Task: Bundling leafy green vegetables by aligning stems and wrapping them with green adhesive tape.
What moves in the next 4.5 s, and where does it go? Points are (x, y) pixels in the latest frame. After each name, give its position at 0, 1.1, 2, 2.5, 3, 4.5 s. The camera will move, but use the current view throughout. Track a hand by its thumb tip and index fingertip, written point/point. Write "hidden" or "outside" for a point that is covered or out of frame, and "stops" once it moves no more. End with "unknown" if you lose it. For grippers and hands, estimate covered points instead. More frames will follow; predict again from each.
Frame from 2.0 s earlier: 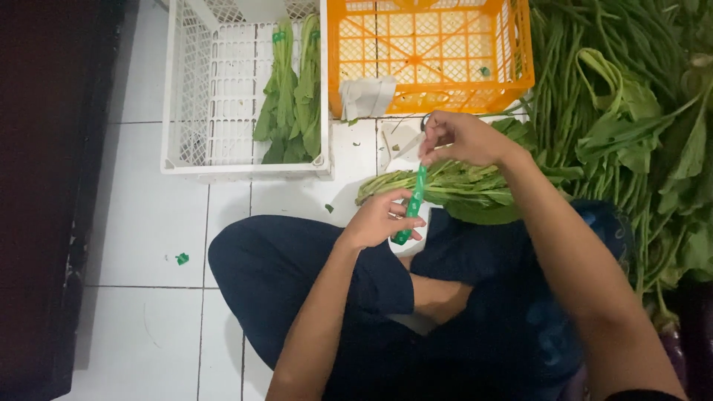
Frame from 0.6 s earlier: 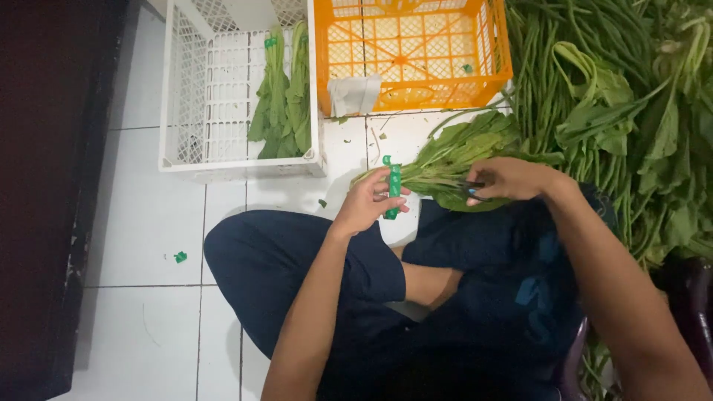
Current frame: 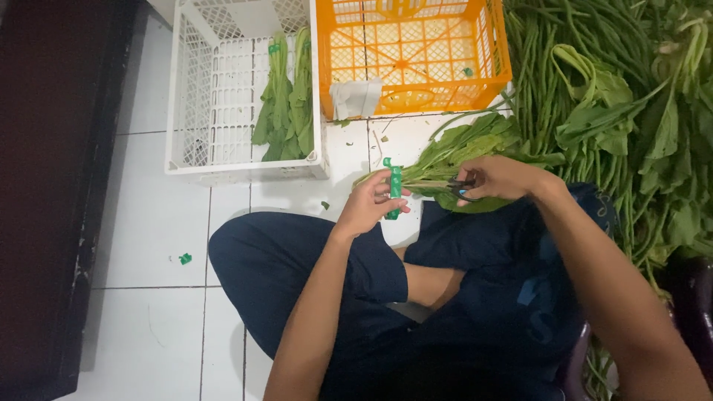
roll of green tape: (394, 198) (393, 197) (397, 201) (391, 196) (367, 141) hidden
blue-handled scissors: (452, 185) (431, 129) (420, 121) stops
large bunch of leafy greens: (451, 163) (451, 163) (451, 163) (451, 163) (451, 163) (406, 175)
strip of green tape: hidden (389, 163) (395, 170) (419, 163) (457, 154) (395, 104)
left hand: (404, 203)/(400, 175) (406, 210)/(398, 175) (409, 216)/(401, 180) (395, 214)/(401, 170) (370, 162)/(374, 133) (363, 148)/(355, 135)
right hand: (467, 196)/(465, 189) (445, 136)/(445, 132) (402, 172)/(394, 162) (436, 158)/(436, 155) (476, 144)/(479, 139) (366, 151)/(404, 77)

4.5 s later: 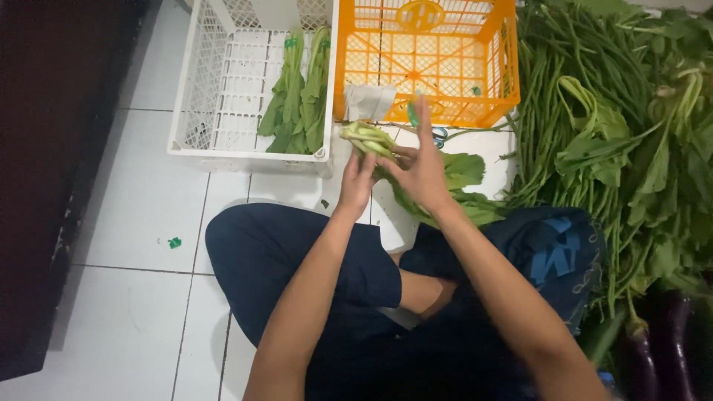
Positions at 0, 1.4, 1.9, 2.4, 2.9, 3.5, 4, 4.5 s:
strip of green tape: (413, 114) (399, 156) (397, 143) (394, 144) (394, 143) (396, 142) (402, 142) (401, 147)
left hand: (372, 153)/(365, 139) (398, 158)/(364, 139) (395, 163)/(360, 136) (395, 162)/(369, 137) (401, 162)/(376, 141) (399, 164)/(373, 140) (401, 164)/(386, 140) (398, 169)/(385, 143)
right hand: (378, 156)/(426, 89) (418, 168)/(423, 155) (417, 165)/(424, 152) (411, 165)/(414, 151) (411, 166)/(415, 153) (414, 164)/(418, 150) stops

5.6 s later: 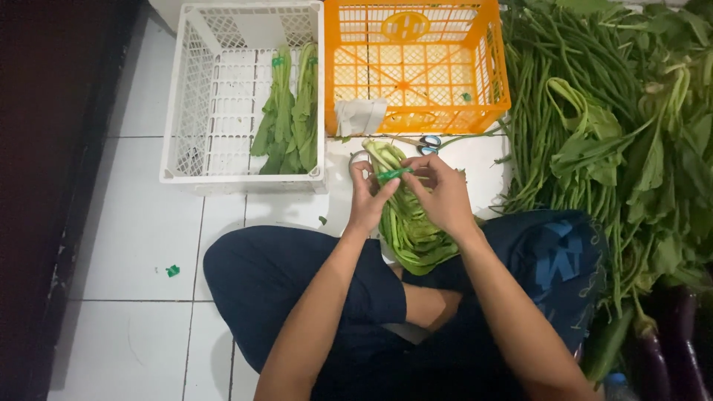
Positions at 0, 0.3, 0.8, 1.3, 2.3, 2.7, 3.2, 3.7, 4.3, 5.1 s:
strip of green tape: (393, 174) (391, 178) (383, 183) (383, 182) (382, 183) (382, 182) (386, 182) (387, 183) (384, 184) (381, 178)
left hand: (397, 180)/(372, 170) (383, 172)/(369, 173) (362, 170)/(364, 150) (361, 169)/(370, 150) (358, 170)/(370, 155) (357, 170)/(367, 153) (363, 171)/(371, 154) (363, 173)/(375, 156) (361, 175)/(370, 158) (359, 170)/(364, 152)
right hand: (403, 175)/(409, 172) (402, 178)/(407, 174) (399, 178)/(400, 172) (400, 174)/(400, 170) (400, 178)/(399, 177) (399, 177)/(400, 174) (403, 172)/(402, 171) (403, 172)/(405, 172) (397, 173)/(404, 171) (389, 178)/(392, 168)

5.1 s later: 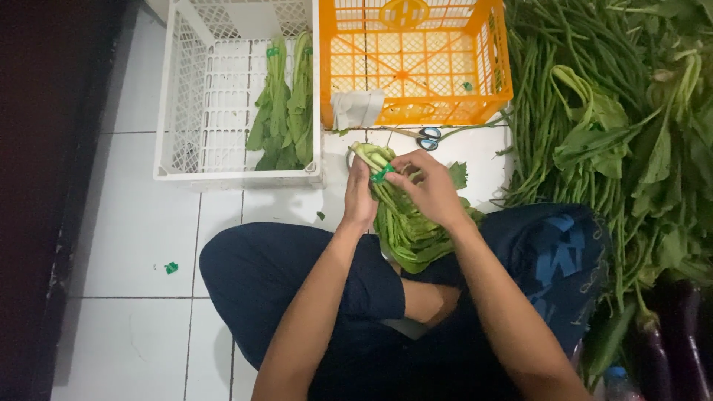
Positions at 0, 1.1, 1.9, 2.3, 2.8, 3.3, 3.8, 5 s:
large bunch of leafy greens: (403, 213) (405, 210) (407, 212) (390, 194) (322, 195) (213, 151) (237, 127) (230, 130)
strip of green tape: (381, 174) (395, 159) (392, 164) (359, 151) (269, 127) outside (230, 37) (250, 56)
slim taped bundle of greens: (271, 106) (271, 106) (271, 106) (271, 106) (271, 106) (271, 106) (271, 106) (278, 120)
left hand: (359, 166)/(364, 146) (393, 169)/(374, 139) (382, 166)/(373, 140) (355, 151)/(337, 134) (319, 146)/(289, 126) (186, 40)/(176, 22) (238, 67)/(223, 44) (279, 88)/(272, 97)
right hand: (389, 174)/(393, 164) (391, 166)/(402, 153) (391, 171)/(397, 154) (365, 207)/(383, 153) (315, 207)/(316, 170) (285, 210)/(271, 160) (411, 156)/(415, 156) (400, 166)/(403, 163)

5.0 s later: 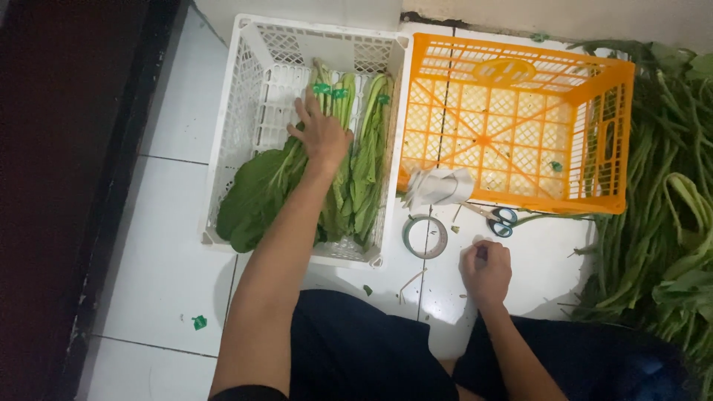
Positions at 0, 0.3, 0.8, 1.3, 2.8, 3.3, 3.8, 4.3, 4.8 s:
large bunch of leafy greens: (284, 173) (284, 174) (314, 182) (315, 177) (317, 172) (316, 159) (323, 163) (333, 170) (341, 170)
strip of green tape: (321, 88) (318, 89) (331, 91) (334, 93) (327, 96) (330, 94) (333, 92) (335, 90) (348, 94)
left hand: (347, 129)/(337, 138) (358, 128)/(348, 134) (329, 140)/(319, 118) (319, 147)/(284, 148) (330, 184)/(299, 183) (321, 183)/(292, 173) (314, 174)/(293, 177) (338, 109)/(323, 95) (347, 99)/(336, 87)
right hand: (474, 249)/(478, 246) (474, 249)/(478, 246) (472, 254)/(476, 249) (473, 251)/(477, 248) (324, 155)/(319, 142) (326, 108)/(321, 104) (332, 108)/(315, 85) (392, 118)/(414, 79) (396, 115)/(414, 77)

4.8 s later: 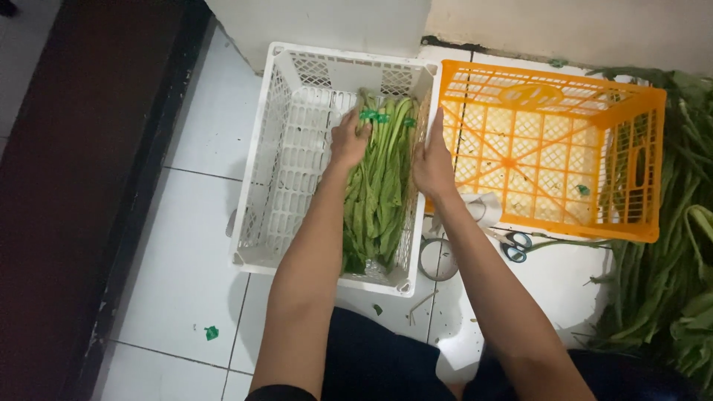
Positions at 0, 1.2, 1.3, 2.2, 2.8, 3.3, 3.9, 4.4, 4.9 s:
large bunch of leafy greens: (359, 189) (343, 187) (342, 188) (342, 195) (337, 204) (347, 194) (356, 196) (354, 194) (345, 192)
strip of green tape: (369, 115) (361, 113) (359, 115) (358, 119) (358, 122) (353, 115) (364, 115) stops
left hand: (368, 120)/(356, 107) (333, 194)/(306, 192) (340, 200)/(313, 198) (333, 253)/(324, 260) (312, 183)/(300, 215) (352, 134)/(335, 125) (364, 135)/(353, 116) (365, 137)/(351, 125) (328, 184)/(308, 188)

